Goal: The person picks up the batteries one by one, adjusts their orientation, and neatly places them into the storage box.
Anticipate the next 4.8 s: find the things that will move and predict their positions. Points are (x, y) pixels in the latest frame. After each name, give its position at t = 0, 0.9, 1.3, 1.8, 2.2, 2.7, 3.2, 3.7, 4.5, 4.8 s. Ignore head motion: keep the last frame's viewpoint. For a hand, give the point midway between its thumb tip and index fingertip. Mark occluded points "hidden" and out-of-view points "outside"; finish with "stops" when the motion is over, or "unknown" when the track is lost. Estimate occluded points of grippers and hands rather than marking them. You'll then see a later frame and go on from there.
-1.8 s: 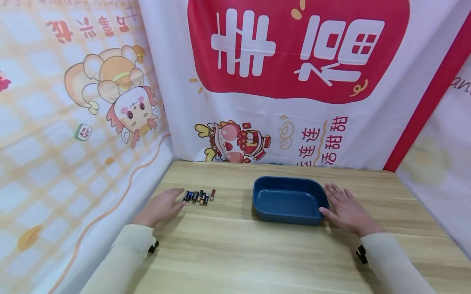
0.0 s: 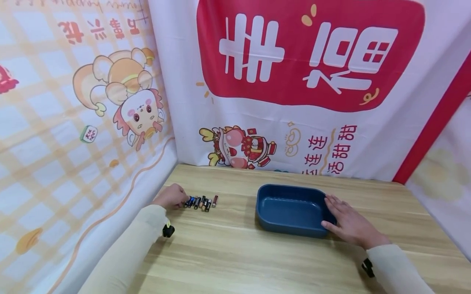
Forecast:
black battery: (186, 202) (186, 202) (186, 200) (185, 198) (190, 192) (205, 189) (219, 186) (229, 183) (252, 183) (258, 184)
left hand: (184, 201) (182, 199) (181, 198) (183, 196) (188, 189) (202, 186) (215, 183) (226, 180) (250, 180) (256, 180)

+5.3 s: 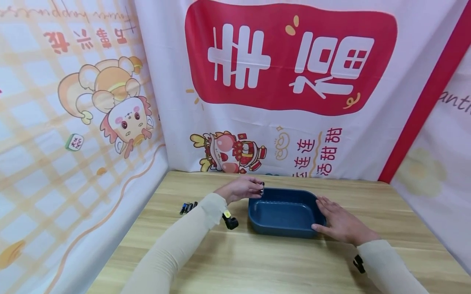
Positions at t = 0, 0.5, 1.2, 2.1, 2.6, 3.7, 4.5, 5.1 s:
black battery: (262, 189) (272, 193) (286, 202) (296, 209) (300, 211) (306, 216) stops
left hand: (260, 185) (269, 188) (285, 199) (294, 206) (299, 207) (303, 212) stops

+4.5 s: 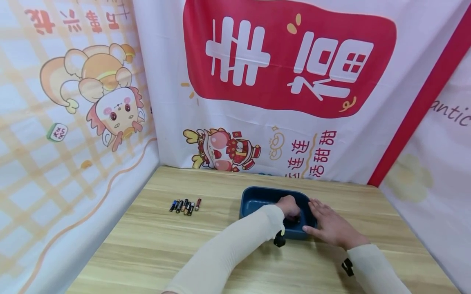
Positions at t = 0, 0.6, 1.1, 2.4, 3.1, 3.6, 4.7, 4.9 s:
left hand: (294, 211) (292, 212) (290, 211) (249, 195) (223, 197) (205, 196) (175, 197) (172, 199)

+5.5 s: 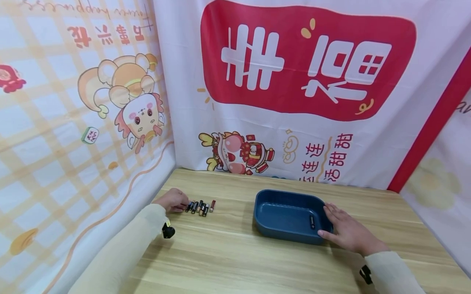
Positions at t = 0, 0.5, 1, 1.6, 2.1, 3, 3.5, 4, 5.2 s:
blue and purple battery: (188, 207) (186, 208) (185, 206) (188, 204) (188, 201) (200, 190) (213, 185) (226, 187) (251, 194)
left hand: (186, 203) (184, 206) (183, 204) (187, 200) (186, 197) (198, 186) (211, 182) (224, 184) (249, 190)

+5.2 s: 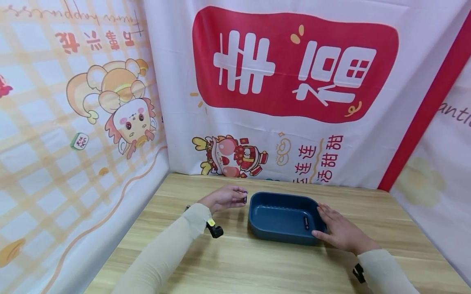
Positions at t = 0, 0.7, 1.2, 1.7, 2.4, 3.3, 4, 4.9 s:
blue and purple battery: (245, 197) (260, 199) (266, 201) (276, 204) (285, 207) (291, 213) (297, 220) (300, 223)
left hand: (243, 193) (258, 194) (264, 196) (273, 199) (284, 203) (290, 209) (296, 215) (297, 218)

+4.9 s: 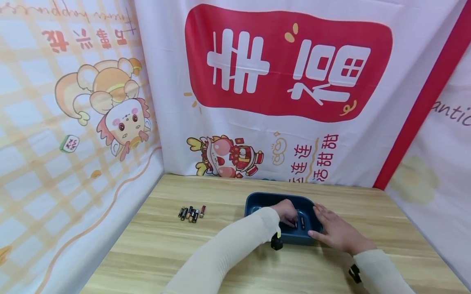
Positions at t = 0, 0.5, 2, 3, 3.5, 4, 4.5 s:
left hand: (293, 218) (294, 218) (285, 209) (260, 204) (245, 206) (231, 204) (214, 203)

